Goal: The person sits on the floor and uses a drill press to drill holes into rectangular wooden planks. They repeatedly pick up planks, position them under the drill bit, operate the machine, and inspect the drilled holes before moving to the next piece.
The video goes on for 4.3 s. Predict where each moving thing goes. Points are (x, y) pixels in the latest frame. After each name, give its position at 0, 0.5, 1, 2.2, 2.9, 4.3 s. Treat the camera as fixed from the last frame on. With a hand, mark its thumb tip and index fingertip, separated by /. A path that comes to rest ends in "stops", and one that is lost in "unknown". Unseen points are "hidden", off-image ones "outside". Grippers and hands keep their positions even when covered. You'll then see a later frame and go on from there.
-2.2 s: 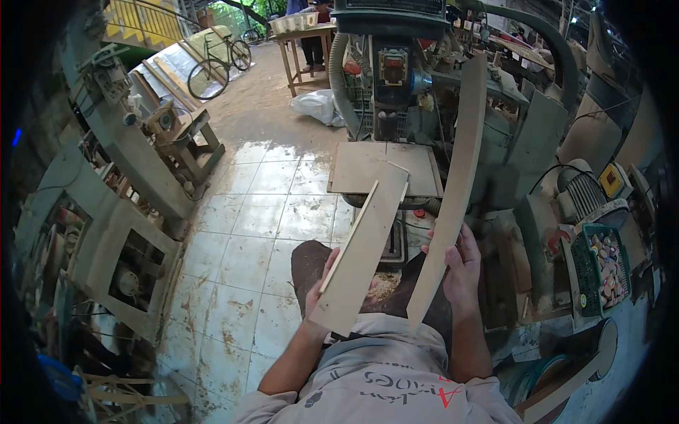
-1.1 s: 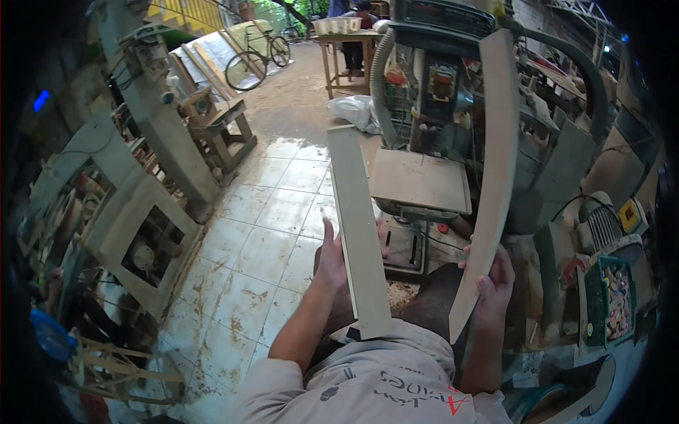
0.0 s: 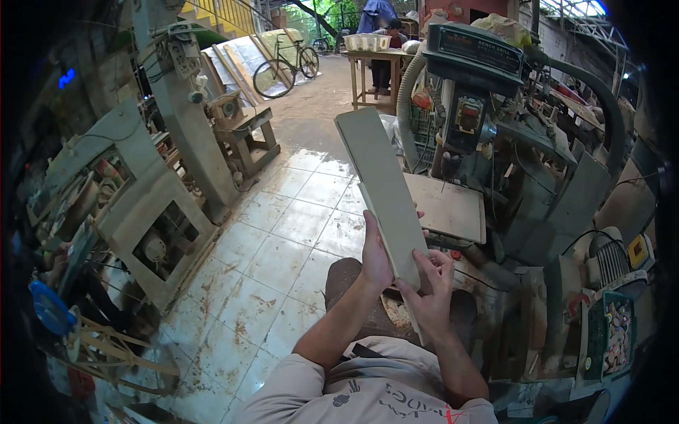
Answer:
wooden drilling template with edge strips: hidden (385, 228) hidden hidden hidden (338, 237)
plain tapered wooden plank: (390, 207) (385, 204) (377, 206) (363, 260) (372, 271) (550, 284)
left hand: (358, 212)/(407, 201) (356, 213)/(404, 199) (352, 228)/(398, 203) (284, 219)/(313, 204) (318, 241)/(330, 236) (300, 226)/(332, 204)
right hand: (398, 285)/(416, 254) (395, 291)/(414, 257) (409, 297)/(430, 256) (442, 333)/(453, 281) (422, 309)/(431, 278) (618, 303)/(620, 243)

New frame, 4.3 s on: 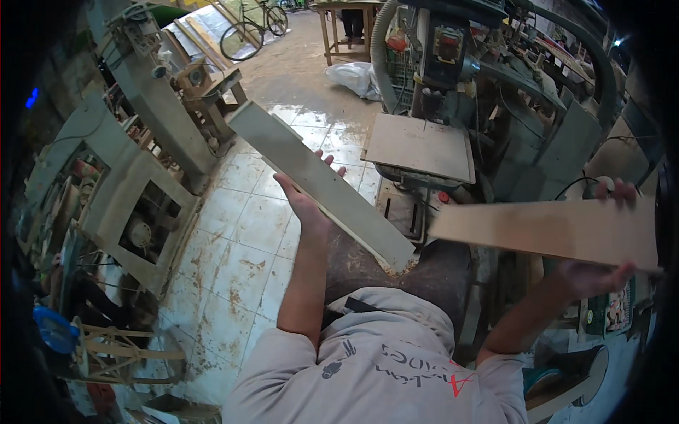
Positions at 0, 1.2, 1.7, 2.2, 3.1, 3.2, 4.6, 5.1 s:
wooden drilling template with edge strips: (316, 185) (380, 144) (415, 160) (417, 157) (412, 148) (412, 148) (428, 174) (427, 179)
plain tapered wooden plank: (552, 228) (456, 178) (430, 166) (434, 164) (433, 161) (432, 161) (436, 175) (435, 180)
left hand: (273, 178)/(306, 152) (372, 202)/(390, 159) (406, 220)/(413, 177) (405, 223)/(415, 180) (412, 220)/(414, 180) (412, 220)/(414, 179) (422, 151)/(433, 110) (410, 141)/(446, 132)
right hand: (627, 256)/(624, 191) (449, 187)/(472, 141) (414, 178)/(446, 135) (416, 186)/(447, 144) (419, 169)/(462, 131) (414, 172)/(461, 131) (428, 190)/(442, 149) (430, 190)/(439, 146)

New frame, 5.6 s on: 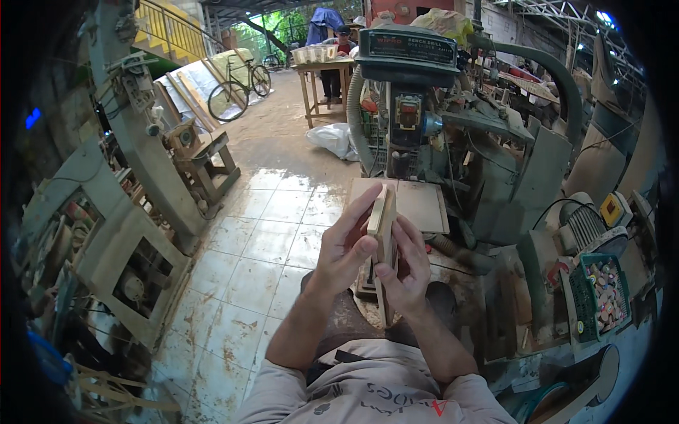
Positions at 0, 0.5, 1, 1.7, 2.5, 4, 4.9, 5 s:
wooden drilling template with edge strips: (377, 231) (356, 236) (326, 232) (321, 238) (316, 245) (307, 248) (329, 264) (331, 266)
plain tapered wooden plank: (387, 235) (371, 243) (350, 236) (312, 276) (324, 267) (316, 232) (339, 253) (341, 254)
left hand: (367, 242)/(371, 186) (345, 237)/(360, 189) (291, 202)/(312, 157) (238, 265)/(240, 205) (310, 230)/(269, 202) (301, 217)/(309, 200) (315, 224)/(332, 219) (316, 226)/(331, 221)
right hand: (371, 266)/(392, 222) (360, 264)/(384, 223) (352, 280)/(365, 237) (344, 317)/(360, 273) (366, 301)/(356, 284) (370, 300)/(379, 268) (419, 272)/(398, 278) (416, 275)/(397, 279)

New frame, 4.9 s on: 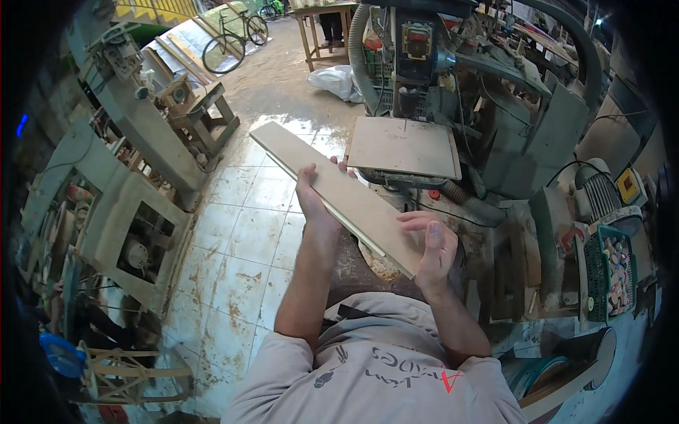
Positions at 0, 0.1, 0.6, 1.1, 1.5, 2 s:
wooden drilling template with edge strips: (330, 211) (332, 212) (323, 209) (330, 228) (330, 227) (279, 184)
plain tapered wooden plank: (339, 198) (341, 199) (335, 193) (345, 213) (344, 213) (285, 185)
left hand: (313, 166)/(332, 160) (314, 168)/(332, 162) (303, 164)/(320, 155) (317, 185)/(337, 177) (321, 194)/(330, 183) (288, 218)/(280, 187)
right hand: (431, 222)/(406, 227) (427, 225)/(405, 229) (427, 220)/(405, 219) (385, 253)/(381, 221) (408, 237)/(395, 207) (418, 214)/(402, 208)

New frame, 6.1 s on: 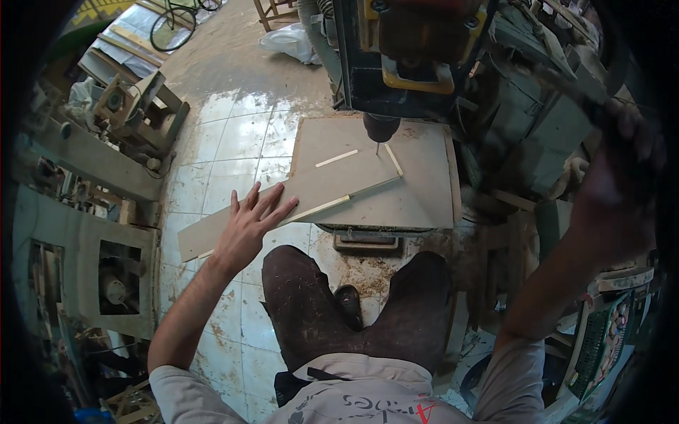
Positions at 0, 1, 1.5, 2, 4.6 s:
wooden drilling template with edge strips: (297, 201) (289, 203) (300, 199) (320, 187) (355, 152)
left hand: (255, 220)/(292, 200) (255, 220)/(295, 198) (267, 220)/(304, 198) (236, 225)/(265, 200) (255, 181)/(295, 162)

